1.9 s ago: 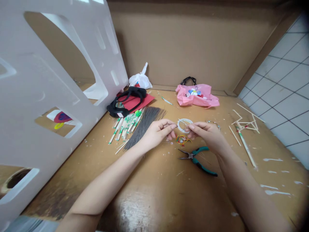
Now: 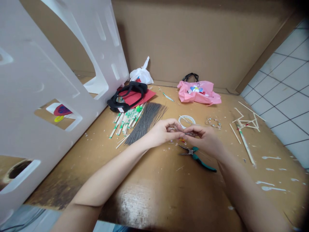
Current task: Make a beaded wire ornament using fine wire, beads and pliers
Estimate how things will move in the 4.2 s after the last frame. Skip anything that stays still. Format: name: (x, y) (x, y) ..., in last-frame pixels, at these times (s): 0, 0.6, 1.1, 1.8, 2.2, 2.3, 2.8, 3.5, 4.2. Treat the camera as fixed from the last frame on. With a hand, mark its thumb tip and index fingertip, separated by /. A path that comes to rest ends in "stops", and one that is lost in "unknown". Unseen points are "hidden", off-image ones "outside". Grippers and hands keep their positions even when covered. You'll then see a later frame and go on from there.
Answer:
fine wire loop strung with beads: (178, 136) (180, 138) (182, 138) (182, 137) (182, 140) (181, 137) stops
left hand: (185, 136)/(182, 132) (181, 125)/(180, 125) (182, 129)/(178, 126) (179, 127)/(179, 124) (184, 131)/(182, 130) (183, 128)/(180, 128) (184, 129)/(182, 125) (180, 123)/(178, 123) (181, 125)/(182, 126)
right hand: (182, 136)/(181, 136) (186, 131)/(187, 130) (187, 131)/(187, 130) (189, 132)/(187, 127) (186, 131)/(186, 128) (188, 129)/(187, 126) (186, 132)/(186, 132) (191, 127)/(191, 128) (192, 126)/(192, 127)

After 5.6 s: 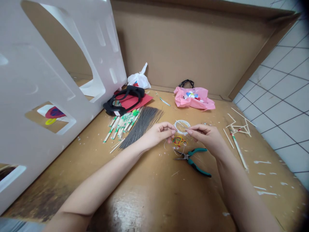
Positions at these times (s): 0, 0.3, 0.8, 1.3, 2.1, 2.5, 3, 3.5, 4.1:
fine wire loop strung with beads: (177, 142) (177, 143) (177, 142) (177, 139) (173, 139) (173, 140) (173, 141) (175, 146) (169, 139)
left hand: (177, 132)/(176, 132) (178, 133)/(176, 132) (176, 131)/(176, 129) (174, 128)/(173, 128) (174, 128)/(173, 129) (175, 129)/(173, 131) (176, 133)/(176, 131) (179, 138)/(180, 140) (171, 125)/(170, 127)
right hand: (187, 131)/(186, 133) (187, 132)/(187, 133) (187, 131)/(188, 132) (190, 135)/(188, 133) (188, 131)/(182, 131) (190, 133)/(185, 130) (185, 137)/(180, 138) (183, 137)/(180, 138) (176, 137)/(175, 138)

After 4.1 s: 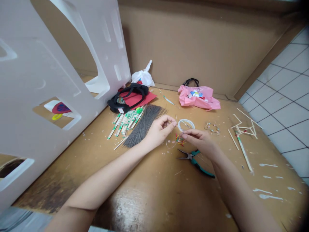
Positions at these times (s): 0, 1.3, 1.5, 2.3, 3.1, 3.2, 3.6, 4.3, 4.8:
fine wire loop strung with beads: (174, 137) (183, 145) (184, 146) (181, 143) (179, 143) (178, 143) (177, 144) stops
left hand: (177, 123)/(175, 125) (182, 135)/(183, 137) (180, 135)/(183, 138) (182, 131)/(179, 134) (180, 125)/(177, 128) (180, 125)/(177, 129) (178, 126)/(178, 130) (178, 126)/(182, 127) (177, 126)/(182, 127)
right hand: (181, 135)/(180, 137) (190, 137)/(186, 139) (188, 137)/(184, 136) (187, 138)/(184, 139) (185, 139)/(185, 136) (185, 139)/(186, 137) (185, 139)/(186, 137) (199, 164)/(196, 146) (202, 166)/(197, 156)

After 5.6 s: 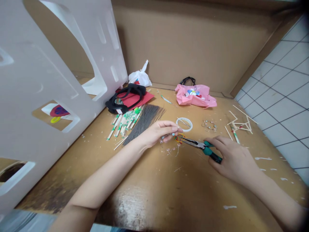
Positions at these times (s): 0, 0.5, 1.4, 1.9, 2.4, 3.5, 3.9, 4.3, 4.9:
teal-handled needle-nose pliers: (204, 148) (203, 148) (198, 152) (198, 154) (196, 156) (192, 159) stops
fine wire loop strung with beads: (170, 144) (169, 145) (168, 153) (168, 158) stops
left hand: (178, 129)/(181, 131) (179, 131)/(181, 133) (179, 134)/(181, 135) (181, 140)/(182, 141) (180, 137)/(181, 140) (180, 137)/(181, 139) (181, 138)/(182, 140) (181, 139)/(183, 142) (182, 137)/(183, 139)
right hand: (211, 154)/(205, 142) (212, 156)/(206, 143) (207, 161)/(198, 150) (205, 162)/(198, 149) (203, 166)/(194, 155) (196, 167)/(188, 157) (195, 165)/(189, 155) (195, 166)/(189, 156) (194, 166)/(189, 160)

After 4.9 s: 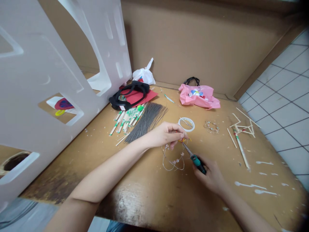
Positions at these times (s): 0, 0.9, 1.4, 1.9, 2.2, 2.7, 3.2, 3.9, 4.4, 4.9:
teal-handled needle-nose pliers: (195, 159) (196, 159) (196, 157) (194, 150) (194, 149) (194, 152) (198, 148) (201, 145) (204, 141) (194, 131)
fine wire loop strung with beads: (173, 157) (174, 155) (171, 151) (171, 146) (171, 150) (169, 153) (173, 145) (177, 137) (168, 121) (167, 121)
left hand: (186, 136)/(187, 139) (186, 135)/(187, 137) (184, 131)/(185, 134) (180, 126)/(182, 129) (182, 131)/(184, 134) (181, 133)/(184, 136) (181, 122)/(187, 123) (182, 124)/(181, 125) (173, 118)/(174, 119) (173, 117)/(175, 118)
right hand: (195, 166)/(190, 160) (195, 166)/(190, 158) (197, 165)/(192, 160) (195, 158)/(188, 149) (194, 157)/(187, 147) (193, 158)/(188, 150) (198, 154)/(193, 146) (200, 151)/(197, 142) (203, 148)/(201, 137) (193, 138)/(192, 128)

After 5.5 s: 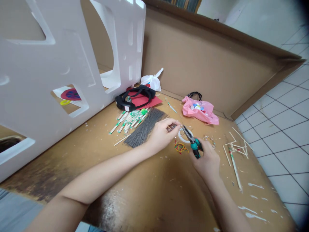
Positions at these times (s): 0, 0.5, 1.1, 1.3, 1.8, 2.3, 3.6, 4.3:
teal-handled needle-nose pliers: (194, 143) (194, 143) (195, 143) (196, 143) (194, 146) (195, 147) (186, 151) (186, 151)
fine wire loop strung with beads: (172, 129) (175, 135) (174, 136) (176, 136) (173, 132) (173, 132) (181, 152) (186, 155)
left hand: (179, 127)/(180, 127) (181, 128)/(180, 129) (181, 128)/(180, 129) (181, 129)/(180, 129) (179, 129)/(180, 131) (179, 129)/(180, 131) (186, 139)/(186, 134) (187, 141)/(183, 140)
right hand: (192, 149)/(194, 139) (194, 147)/(198, 139) (197, 148)/(199, 140) (198, 148)/(200, 140) (194, 151)/(198, 141) (195, 153)/(196, 144) (191, 148)/(185, 148) (194, 147)/(188, 150)

